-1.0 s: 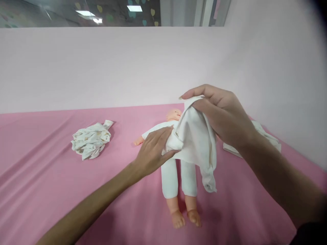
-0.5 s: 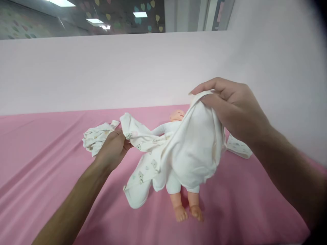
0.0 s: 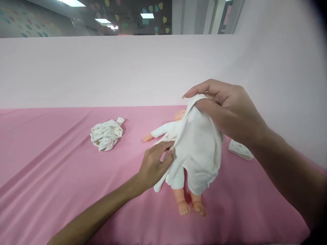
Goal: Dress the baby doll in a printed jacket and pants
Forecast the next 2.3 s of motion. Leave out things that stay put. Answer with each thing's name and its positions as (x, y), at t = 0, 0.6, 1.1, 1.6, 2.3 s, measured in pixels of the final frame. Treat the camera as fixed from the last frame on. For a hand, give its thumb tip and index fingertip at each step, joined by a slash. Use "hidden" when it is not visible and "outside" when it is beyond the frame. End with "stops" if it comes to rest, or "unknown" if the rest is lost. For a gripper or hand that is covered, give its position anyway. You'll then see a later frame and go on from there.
white printed baby jacket: (193, 146) (173, 162) (187, 183) (151, 171) (164, 147)
left hand: (173, 152)/(176, 143) (143, 145)/(135, 156) (114, 172)/(119, 166) (90, 133)/(97, 135) (143, 127)/(145, 122)
right hand: (199, 102)/(188, 102) (205, 112)/(197, 111) (218, 156)/(205, 152) (198, 136)/(193, 139) (184, 120)/(185, 124)

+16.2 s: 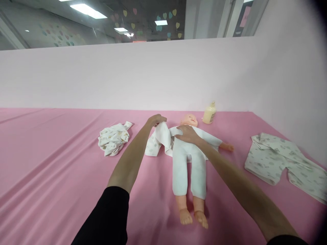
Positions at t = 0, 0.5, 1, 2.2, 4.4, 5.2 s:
white printed baby jacket: (163, 139) (167, 138) (169, 137) (211, 145) hidden (209, 148)
left hand: (167, 123)/(164, 123) (172, 122)/(169, 123) (178, 122)/(176, 121) (207, 134)/(206, 129) (204, 134)/(205, 129) (212, 135)/(204, 130)
right hand: (176, 135)/(176, 129) (175, 136)/(176, 130) (175, 136)/(175, 131) (221, 146)/(219, 141) unknown

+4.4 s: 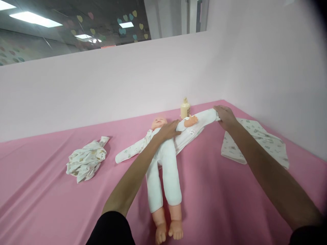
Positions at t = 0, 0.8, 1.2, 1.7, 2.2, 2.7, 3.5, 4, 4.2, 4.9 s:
left hand: (180, 133)/(180, 127) (187, 132)/(180, 129) (188, 132)/(184, 126) (188, 132)/(184, 127) (192, 134)/(193, 129) (196, 134)/(194, 133) (190, 139)/(190, 138) stops

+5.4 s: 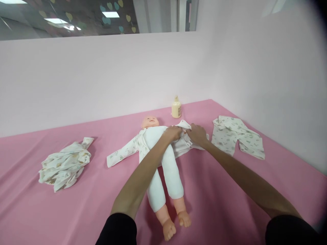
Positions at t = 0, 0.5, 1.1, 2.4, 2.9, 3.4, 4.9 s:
white printed baby jacket: (182, 144) (179, 145) (180, 141) (175, 145) (174, 144) (175, 143) (158, 150)
baby doll with white cloth body: (159, 153) (160, 153) (161, 154) (161, 155) (162, 154) (163, 154) (162, 161)
left hand: (178, 137)/(180, 134) (172, 131)/(173, 131) (175, 132)/(177, 134) (150, 130)/(145, 131) (147, 126)/(147, 129) (149, 128)/(148, 133) (152, 133)/(149, 127)
right hand: (189, 129)/(190, 132) (179, 130)/(178, 130) (185, 125)/(185, 127) (164, 130)/(165, 131) (163, 128)/(165, 127) (163, 128)/(166, 127) (154, 132)/(156, 134)

